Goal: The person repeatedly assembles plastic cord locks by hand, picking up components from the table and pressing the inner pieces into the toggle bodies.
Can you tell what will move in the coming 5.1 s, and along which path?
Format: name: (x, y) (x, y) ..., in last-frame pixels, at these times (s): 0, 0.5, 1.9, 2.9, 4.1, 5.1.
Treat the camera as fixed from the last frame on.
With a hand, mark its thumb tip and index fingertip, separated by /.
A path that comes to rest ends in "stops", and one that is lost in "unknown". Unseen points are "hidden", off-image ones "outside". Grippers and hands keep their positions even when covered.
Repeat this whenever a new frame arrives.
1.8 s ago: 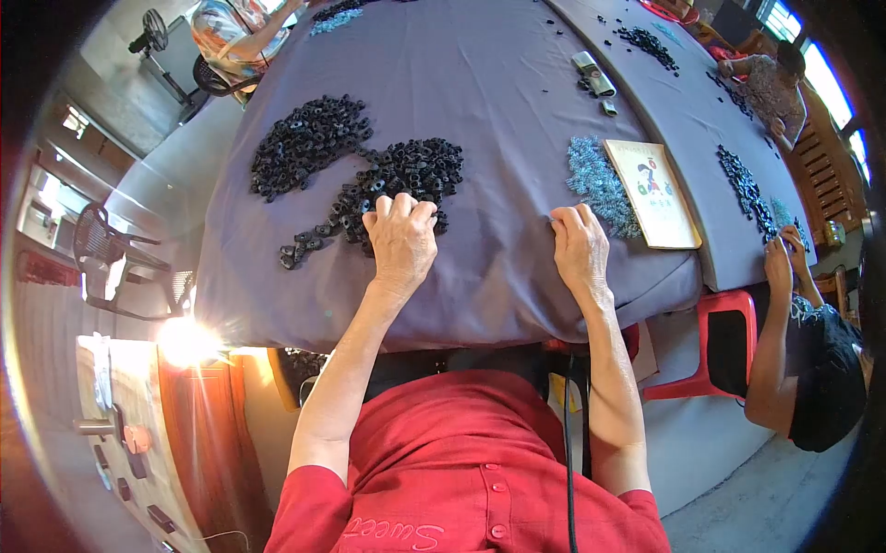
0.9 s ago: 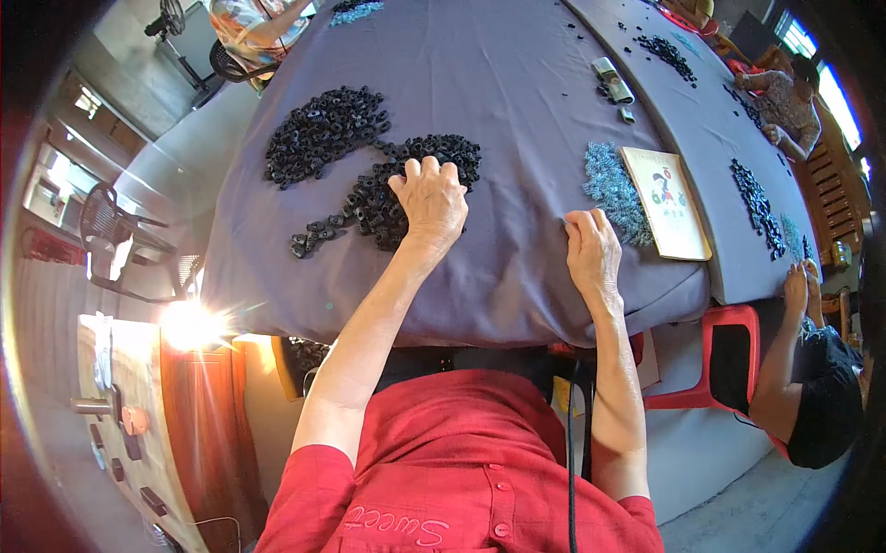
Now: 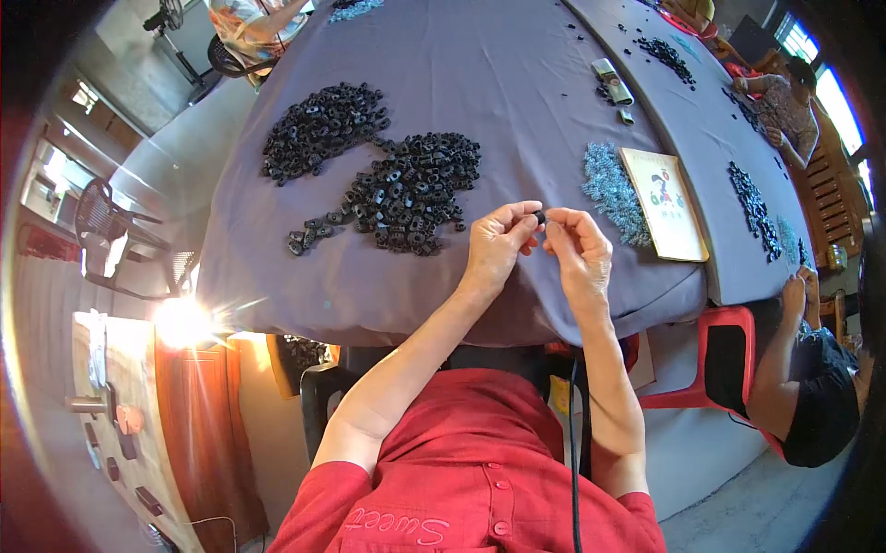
black cord lock body: (539, 217) (526, 221) (519, 231) (467, 234) (530, 225) (527, 225)
left hand: (535, 217)/(538, 209) (523, 220)/(524, 198) (510, 225)/(507, 224) (464, 234)/(463, 221) (526, 224)/(526, 215) (524, 226)/(525, 217)
right hand: (551, 224)/(550, 220) (545, 228)/(543, 220) (522, 237)/(525, 237) (474, 220)/(472, 216) (542, 234)/(542, 232) (536, 233)/(540, 236)

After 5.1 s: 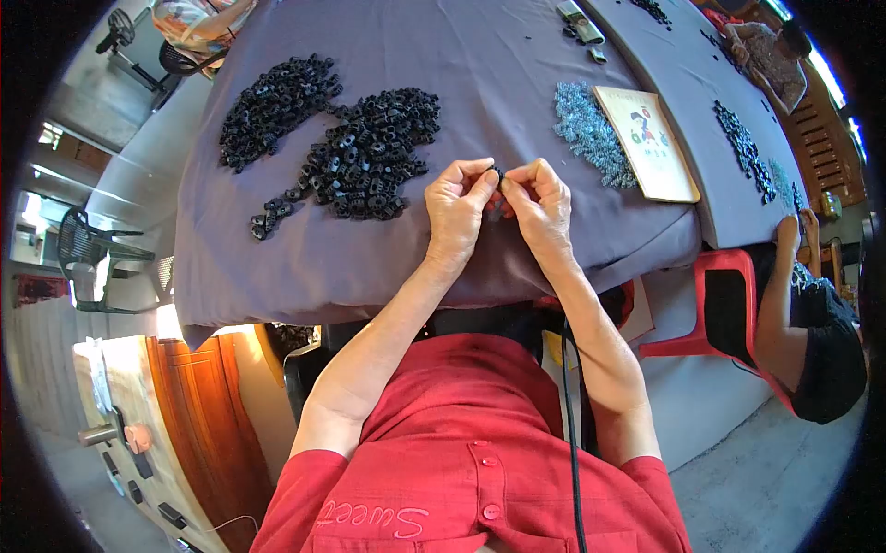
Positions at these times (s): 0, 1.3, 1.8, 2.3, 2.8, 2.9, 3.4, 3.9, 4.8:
black cord lock body: (494, 173) (500, 189) (497, 185) (492, 189) (493, 191) (493, 190) hidden hidden hidden
left hand: (491, 174)/(491, 164) (495, 175)/(506, 158) (481, 174)/(495, 157) (482, 172)/(494, 174) (482, 170)/(494, 174) (483, 171)/(495, 174) (396, 171)/(398, 166) (281, 197)/(272, 190) (332, 208)/(327, 199)
right hand: (505, 180)/(510, 184) (488, 205)/(497, 170) (476, 199)/(489, 174) (579, 156)/(583, 148) (571, 167)/(567, 161) (567, 164)/(562, 155) (519, 147)/(524, 143) (490, 175)/(494, 175) (499, 174)/(499, 173)

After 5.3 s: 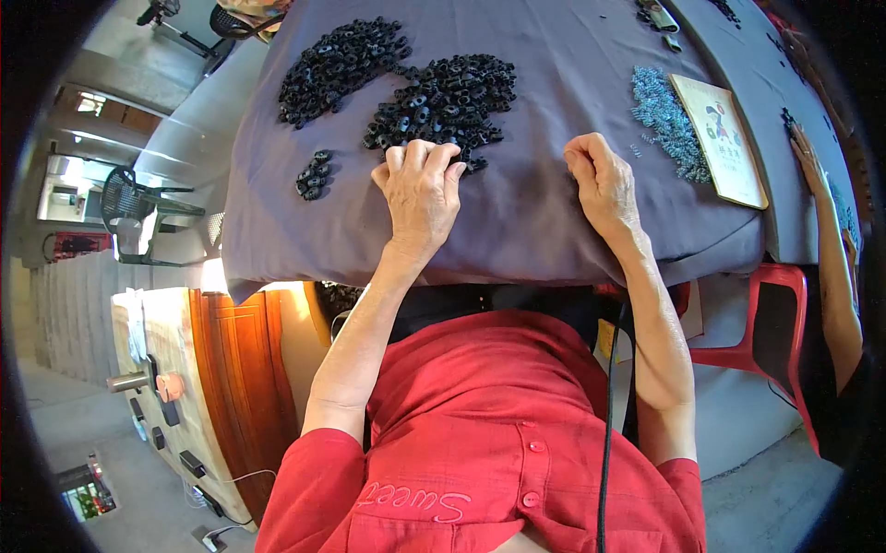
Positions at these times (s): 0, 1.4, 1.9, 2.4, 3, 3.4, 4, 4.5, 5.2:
black cord lock body: hidden (559, 159) (552, 159) (571, 205) (557, 179) (570, 150) (568, 151) (566, 153) (567, 159)
black cord lock plunger: hidden hidden hidden (490, 137) (548, 141) (588, 147) (577, 153) (571, 157) (570, 161)
left hand: (460, 165)/(456, 152) (561, 164)/(563, 149) (548, 159)/(556, 146) (563, 206)/(573, 194) (548, 178)/(556, 166) (562, 149)/(572, 144) stops
right hand: (575, 153)/(575, 152) (578, 157)/(572, 149) (557, 160)/(561, 157) (507, 136)/(504, 128) (526, 124)/(527, 112) (594, 148)/(592, 140) (585, 157)/(581, 154) (577, 160)/(576, 157) (573, 165)/(576, 164)

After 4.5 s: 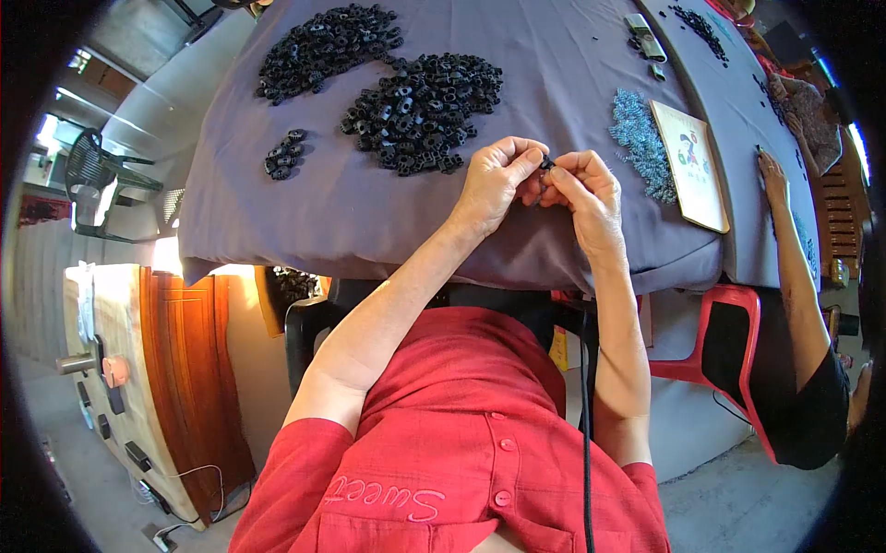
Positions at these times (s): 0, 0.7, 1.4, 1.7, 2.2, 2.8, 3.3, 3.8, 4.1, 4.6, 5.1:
black cord lock body: (545, 160) (545, 166) (539, 177) (548, 169) (548, 175) (544, 179) (370, 112) hidden hidden hidden hidden
left hand: (538, 151)/(546, 152) (541, 156)/(546, 155) (538, 159)/(533, 138) (538, 160)/(546, 143) (539, 166)/(545, 142) (540, 161)/(544, 157) (367, 124)/(363, 111) (341, 154)/(340, 141) (429, 154)/(435, 140) (430, 139)/(436, 129) (522, 162)/(532, 154)
right hand: (555, 168)/(555, 165) (551, 173)/(553, 172) (528, 189)/(531, 160) (531, 187)/(541, 159) (529, 189)/(537, 164) (608, 166)/(617, 161) (608, 166)/(610, 165) (607, 167)/(611, 166) (607, 167)/(611, 166) (608, 165)/(612, 165) (557, 168)/(555, 162)

